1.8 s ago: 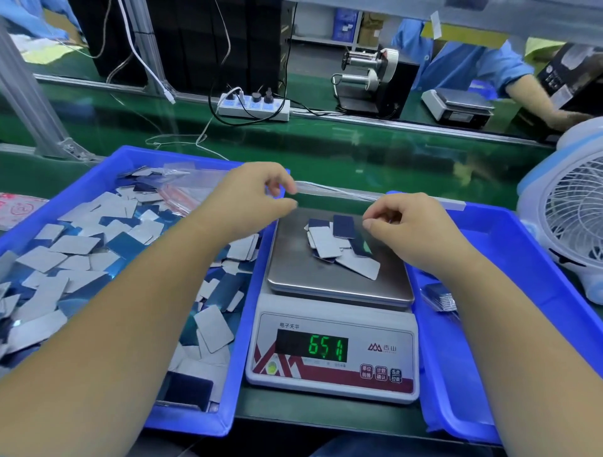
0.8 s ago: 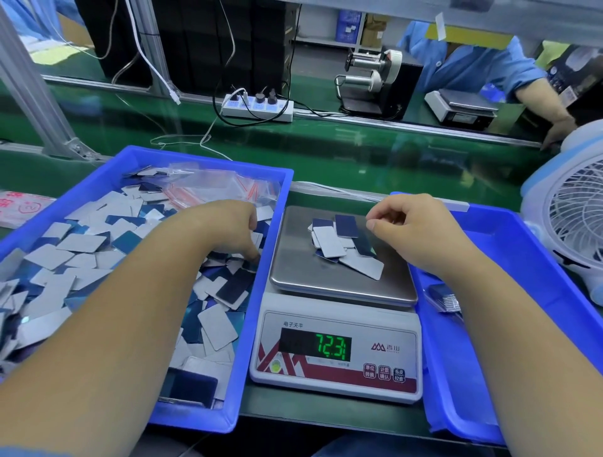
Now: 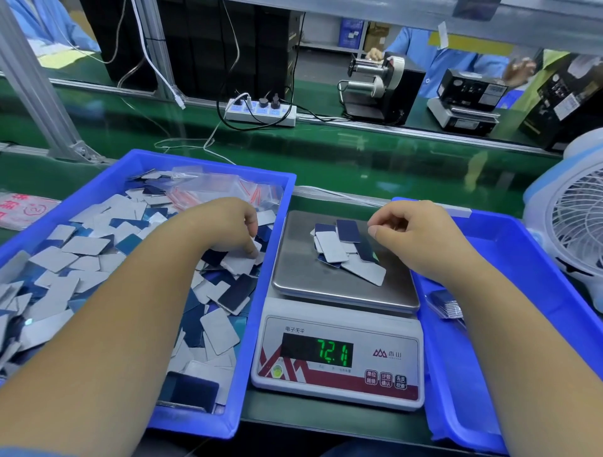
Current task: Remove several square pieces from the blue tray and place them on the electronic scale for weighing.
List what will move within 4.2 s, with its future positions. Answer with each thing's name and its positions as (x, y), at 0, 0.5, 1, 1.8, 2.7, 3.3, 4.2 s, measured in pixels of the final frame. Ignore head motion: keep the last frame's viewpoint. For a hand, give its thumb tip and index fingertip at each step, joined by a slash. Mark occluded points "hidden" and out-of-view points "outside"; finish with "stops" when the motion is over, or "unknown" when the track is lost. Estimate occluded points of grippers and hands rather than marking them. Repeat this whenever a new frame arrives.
bunch of blue and white square pieces: (346, 249) (346, 249) (346, 249) (346, 249) (346, 249) (343, 270) (347, 225)
single blue and white square piece: (238, 262) (230, 232) (357, 214) (349, 247) hidden hidden hidden
left hand: (259, 256)/(251, 237) (229, 208)/(238, 213) (332, 213)/(335, 209) (319, 225)/(331, 226) (344, 296)/(351, 236) (332, 307)/(344, 250) (343, 232)/(341, 210)
right hand: (372, 227)/(369, 233) (373, 227)/(370, 232) (372, 218)/(370, 224) (377, 240)/(365, 239) (337, 303)/(333, 236) (342, 311)/(326, 247) (345, 233)/(362, 236)

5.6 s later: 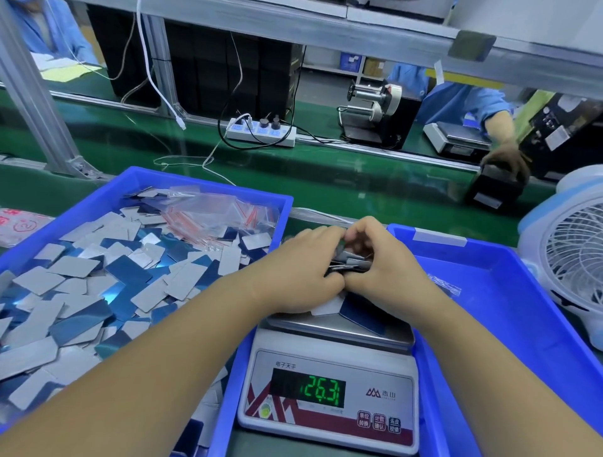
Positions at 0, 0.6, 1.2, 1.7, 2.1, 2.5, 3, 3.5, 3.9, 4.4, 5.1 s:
bunch of blue and white square pieces: (349, 262) (348, 250) (344, 253) (340, 253) (345, 250) (351, 248) (346, 247) (345, 252) (346, 251) (347, 252) (348, 258)
left hand: (336, 273)/(350, 247) (337, 243)/(342, 233) (313, 240)/(317, 235) (302, 248)/(326, 241) (302, 227)/(311, 223) (289, 222)/(294, 216) (327, 250)/(323, 248) (324, 245)/(330, 245) (343, 247)/(341, 248) (323, 232)/(325, 241) (333, 263)/(336, 253)
right hand: (340, 276)/(346, 245) (346, 259)/(343, 243) (344, 258)/(346, 253) (345, 258)/(345, 253) (355, 255)/(357, 250) (364, 253)/(360, 250) (354, 255)/(354, 252) (345, 263)/(342, 253) (338, 257)/(339, 253) (348, 260)/(348, 255) (360, 265)/(346, 251)

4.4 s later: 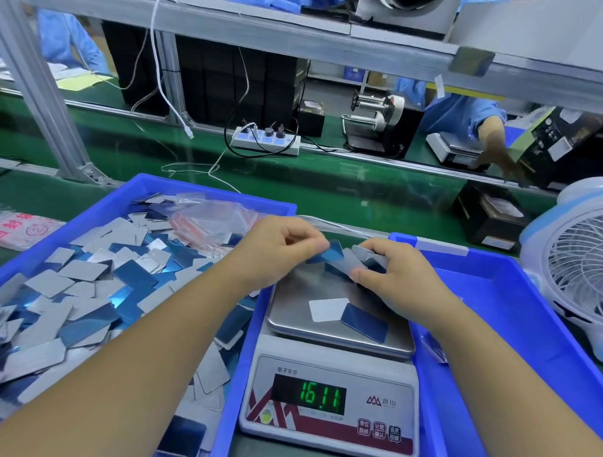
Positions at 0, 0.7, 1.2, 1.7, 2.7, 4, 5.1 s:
bunch of blue and white square pieces: (349, 260) (350, 266) (350, 267) (348, 268) (342, 265) stops
left hand: (325, 240)/(327, 249) (335, 270)/(338, 261) (346, 272)/(346, 263) (334, 267)/(332, 262) (331, 271)/(326, 260) (329, 266)/(322, 259) (323, 265)/(323, 261)
right hand: (350, 268)/(350, 263) (361, 273)/(348, 259) (367, 268)/(357, 254) (371, 254)/(368, 257) (370, 263)/(368, 264) (343, 324)/(347, 297) (354, 273)/(364, 267)

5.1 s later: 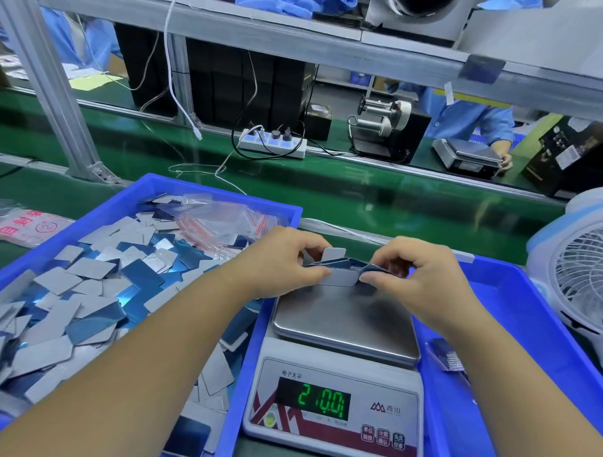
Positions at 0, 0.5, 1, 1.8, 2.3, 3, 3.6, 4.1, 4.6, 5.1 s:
bunch of blue and white square pieces: (345, 269) (349, 275) (348, 273) (358, 278) (356, 273) (349, 273) (347, 274) (349, 276) (350, 270) (362, 273)
left hand: (329, 269)/(329, 265) (332, 275)/(339, 268) (335, 276)/(342, 268) (333, 274)/(329, 272) (335, 269)/(340, 265) (327, 278)/(346, 271) (342, 277)/(343, 269) (337, 274)/(341, 259) (341, 270)/(346, 233) (344, 290)/(347, 239)
right hand: (360, 278)/(371, 272) (339, 293)/(363, 256) (344, 292)/(359, 279) (372, 290)/(378, 282) (373, 280)/(383, 273) (341, 287)/(351, 259) (349, 268)/(346, 253) (372, 266)/(362, 272) (349, 282)/(341, 268) (350, 276)/(344, 262)

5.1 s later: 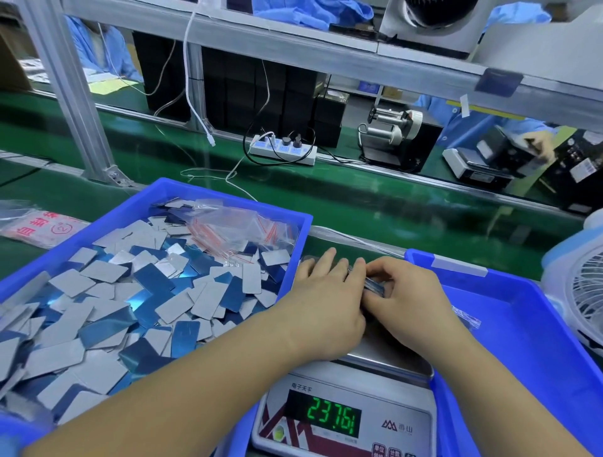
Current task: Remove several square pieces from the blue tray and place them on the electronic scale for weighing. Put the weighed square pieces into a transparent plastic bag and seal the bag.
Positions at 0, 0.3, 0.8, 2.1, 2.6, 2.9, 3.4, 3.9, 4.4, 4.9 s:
bunch of blue and white square pieces: (374, 285) (372, 285) (346, 286) (356, 269) (377, 250) (371, 256) (367, 267) (360, 288) (358, 265) (370, 256)
small transparent plastic bag: hidden hidden hidden (342, 219) (360, 228) (352, 233) (324, 225) (319, 222) (318, 220) (327, 225)
left hand: (355, 302)/(359, 250) (355, 303)/(359, 250) (250, 246)/(258, 245) (329, 228)/(320, 207) (344, 261)/(349, 246) (352, 275)/(354, 272) (343, 256)/(337, 261) (348, 238)/(332, 258) (349, 228)/(343, 257) (341, 238)/(340, 252)
right hand: (362, 288)/(356, 273) (359, 293)/(357, 277) (348, 295)/(345, 284) (354, 276)/(353, 267) (374, 257)/(379, 248) (371, 266)/(377, 251) (365, 278)/(373, 268) (358, 294)/(354, 283) (354, 277)/(355, 255) (365, 268)/(372, 246)

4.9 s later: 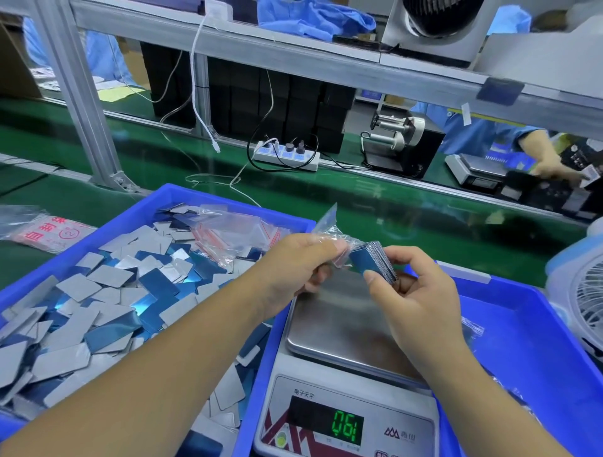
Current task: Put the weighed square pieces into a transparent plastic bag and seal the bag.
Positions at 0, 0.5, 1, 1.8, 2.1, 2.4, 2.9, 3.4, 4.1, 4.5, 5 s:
bunch of blue and white square pieces: (372, 263) (369, 263) (357, 269) (356, 251) (357, 251) (341, 237) (345, 262) (355, 287) (358, 296) (356, 301) (353, 305)
small transparent plastic bag: (330, 232) (333, 233) (325, 227) (330, 215) (338, 225) (329, 219) (347, 250) (357, 278) (359, 288) (357, 294) (352, 298)
left hand: (344, 245)/(343, 258) (348, 247)/(345, 261) (356, 254)/(358, 261) (357, 247)/(347, 254) (370, 266)/(356, 267) (364, 250)/(359, 258) (381, 290)/(386, 274) (366, 276)/(367, 255) (356, 267)/(353, 264) (358, 273)/(360, 270) (365, 274)/(366, 273)
right hand: (368, 275)/(375, 252) (357, 273)/(369, 259) (351, 281)/(354, 265) (361, 274)/(369, 260) (364, 274)/(374, 266) (372, 269)/(373, 257) (378, 257)/(371, 260) (369, 272)/(371, 267) (379, 272)/(409, 265) (370, 277)/(390, 263) (364, 279)/(387, 267)

